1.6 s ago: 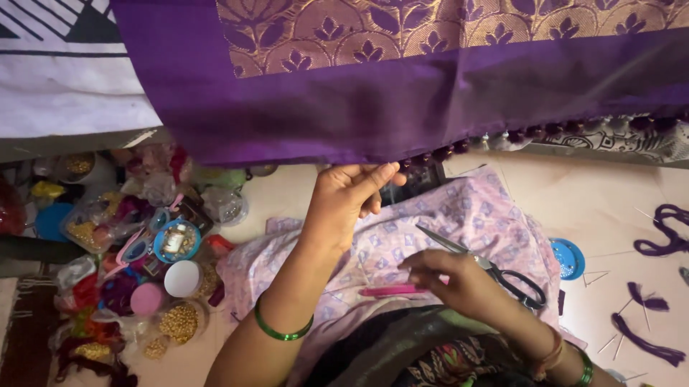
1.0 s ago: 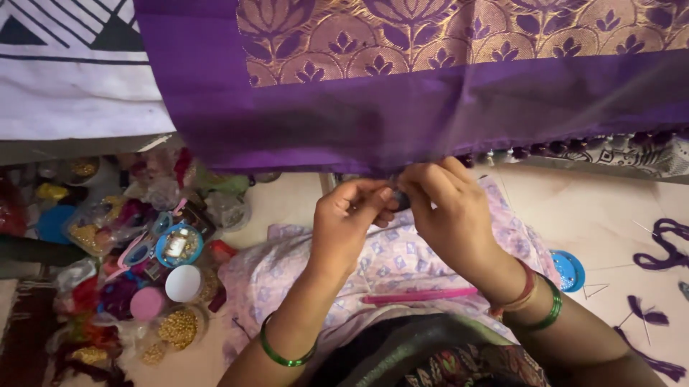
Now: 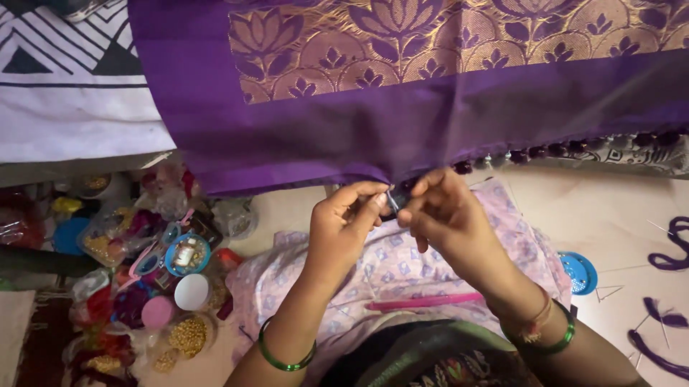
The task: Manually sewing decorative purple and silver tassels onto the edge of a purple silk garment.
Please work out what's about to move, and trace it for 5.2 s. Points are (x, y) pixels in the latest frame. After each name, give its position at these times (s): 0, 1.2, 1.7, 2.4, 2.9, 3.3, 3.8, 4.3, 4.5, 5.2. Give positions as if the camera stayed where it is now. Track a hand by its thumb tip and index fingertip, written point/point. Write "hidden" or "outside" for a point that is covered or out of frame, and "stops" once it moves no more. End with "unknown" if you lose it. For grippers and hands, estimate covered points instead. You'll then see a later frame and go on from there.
sewing needle with thread: (394, 203) (451, 219) (432, 203) (384, 199) (400, 197) (385, 196) (378, 197) (399, 206) (401, 202) (410, 209)
left hand: (382, 199)/(388, 189) (382, 195)/(382, 187) (360, 176)/(357, 180) (377, 204)/(386, 200) (390, 205)/(392, 189) (384, 204)/(379, 200) (379, 203)/(371, 199) (393, 214)/(389, 213) (390, 209)/(386, 211) (397, 223)/(406, 207)
right hand: (406, 215)/(418, 193) (592, 235)/(589, 228) (609, 274)/(605, 267) (392, 195)/(384, 194) (421, 205)/(406, 194) (407, 196)/(399, 173) (394, 199)/(385, 190) (407, 211)/(407, 207) (418, 204)/(413, 203) (424, 223)/(421, 221)

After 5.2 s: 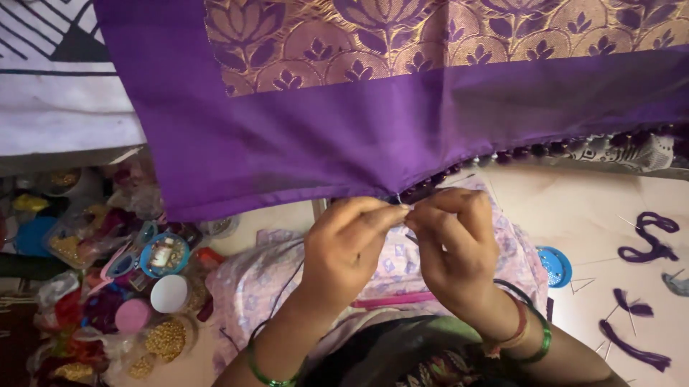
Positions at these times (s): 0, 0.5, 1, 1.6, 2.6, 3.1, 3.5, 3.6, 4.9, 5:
black-handled scissors: (474, 278) (474, 278) (474, 278) (474, 278) (480, 272) (472, 254) (449, 230) (454, 232) (455, 281) (455, 281)
sewing needle with thread: (403, 204) (385, 203) (379, 198) (392, 201) (381, 169) (369, 173) (362, 183) (360, 184) (432, 201) (435, 206)
left hand: (390, 219)/(398, 203) (382, 210)/(379, 203) (381, 207)/(374, 202) (377, 205)/(376, 207) (378, 167)/(378, 167) (367, 183)/(366, 184) (361, 188)/(356, 189) (358, 186)/(353, 187) (417, 230)/(413, 204) (431, 229)/(430, 212)
right hand: (416, 218)/(414, 216) (394, 199)/(410, 174) (391, 199)/(390, 191) (410, 205)/(406, 203) (507, 336)/(515, 292) (491, 308)/(498, 292) (455, 282)/(474, 266) (464, 285)/(478, 264) (460, 206)/(452, 201) (449, 213)/(441, 208)

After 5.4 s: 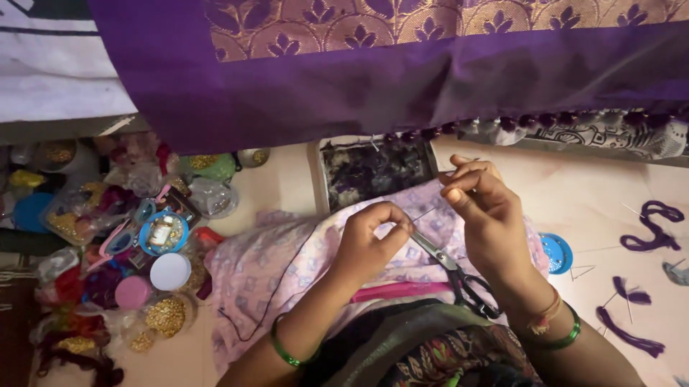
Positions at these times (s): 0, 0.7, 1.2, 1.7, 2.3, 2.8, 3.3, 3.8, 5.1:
purple silk garment with gold pattern: (393, 65) (393, 65) (393, 65) (393, 65) (397, 65) (398, 70) (401, 71) stops
sewing needle with thread: (426, 213) (431, 194) (464, 185) (430, 207) (416, 182) (372, 180) (384, 193) (387, 194) (377, 190)
left hand: (407, 228)/(408, 230) (421, 213)/(417, 212) (378, 228)/(376, 226) (422, 217)/(425, 207) (355, 158)/(361, 158) (357, 177)/(360, 177) (365, 178)/(364, 171) (365, 173)/(376, 171) (367, 185)/(369, 180)
right hand: (445, 194)/(445, 198) (457, 187)/(443, 171) (515, 164)/(521, 163) (438, 200)/(440, 196) (435, 181)/(429, 171) (373, 182)/(373, 172) (393, 195)/(392, 188) (402, 194)/(401, 198) (382, 177)/(390, 172)

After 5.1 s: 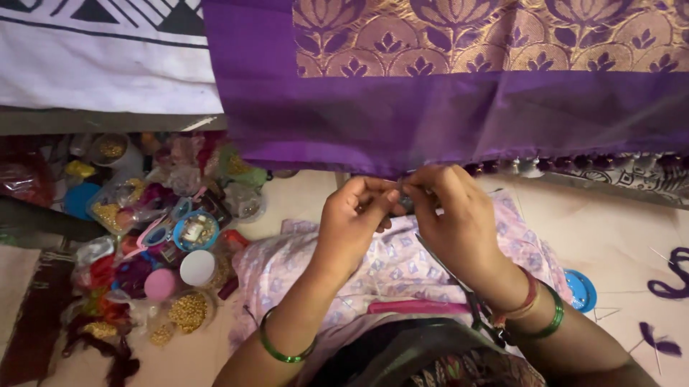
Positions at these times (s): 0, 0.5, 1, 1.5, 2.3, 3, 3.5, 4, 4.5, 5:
right hand: (411, 186)/(419, 181) (407, 187)/(402, 178) (415, 192)/(418, 189) (411, 199)/(413, 198) (411, 207)/(411, 199) (423, 201)/(412, 184) (405, 221)/(400, 200) (413, 209)/(418, 192) (416, 194)/(413, 186) (426, 190)/(425, 183)

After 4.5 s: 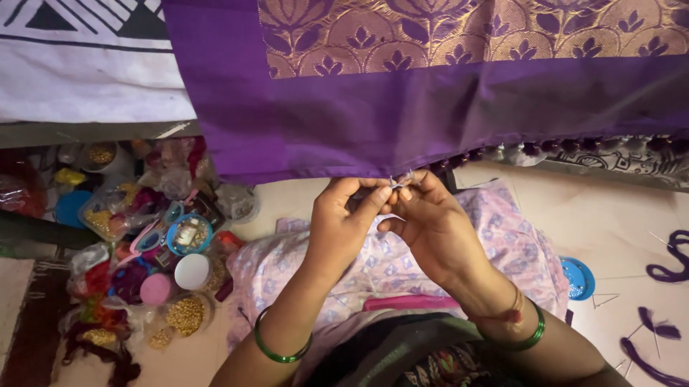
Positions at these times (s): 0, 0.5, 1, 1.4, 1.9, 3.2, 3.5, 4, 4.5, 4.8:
sewing needle with thread: (398, 186) (401, 184) (401, 181) (402, 181) (414, 177) (388, 190) (379, 173) (396, 179) (398, 182) (381, 179)
left hand: (385, 190)/(384, 184) (387, 191)/(385, 185) (384, 191)/(385, 184) (386, 191)/(387, 185) (385, 190)/(385, 186) (359, 157)/(356, 155) (372, 179)/(375, 181) (386, 189)/(391, 182) (383, 189)/(382, 183) (380, 189)/(376, 181)
right hand: (406, 190)/(403, 182) (416, 186)/(414, 179) (420, 179)/(412, 177) (428, 180)/(424, 178) (453, 177)/(448, 174) (430, 227)/(428, 223) (402, 220)/(399, 208) (403, 186)/(404, 181) (425, 176)/(416, 168) (397, 181)/(383, 154)

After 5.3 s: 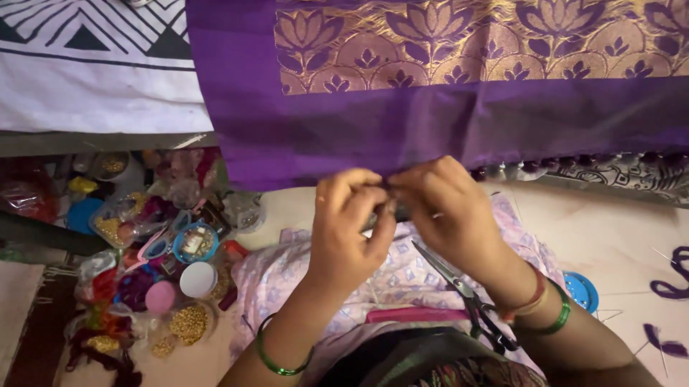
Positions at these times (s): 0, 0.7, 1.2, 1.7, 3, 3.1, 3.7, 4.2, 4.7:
black-handled scissors: (463, 288) (463, 288) (463, 288) (463, 288) (463, 288) (463, 288) (458, 291) (484, 301) (441, 244)
sewing needle with thread: (388, 187) (396, 200) (398, 199) (398, 199) (396, 198) (395, 198) (382, 187) (378, 174) (378, 183)
left hand: (390, 204)/(386, 198) (384, 207)/(379, 207) (379, 203)/(376, 205) (387, 211)/(395, 200) (377, 199)/(377, 201) (374, 200)/(373, 202) (372, 172)/(372, 178) (378, 183)/(376, 184) (374, 195)/(373, 198)
right hand: (410, 197)/(400, 185) (415, 206)/(412, 202) (419, 204)/(416, 202) (417, 210)/(412, 205) (415, 197)/(413, 198) (416, 196)/(413, 198) (476, 323)/(472, 300) (508, 343)/(505, 321) (456, 301)/(475, 280)

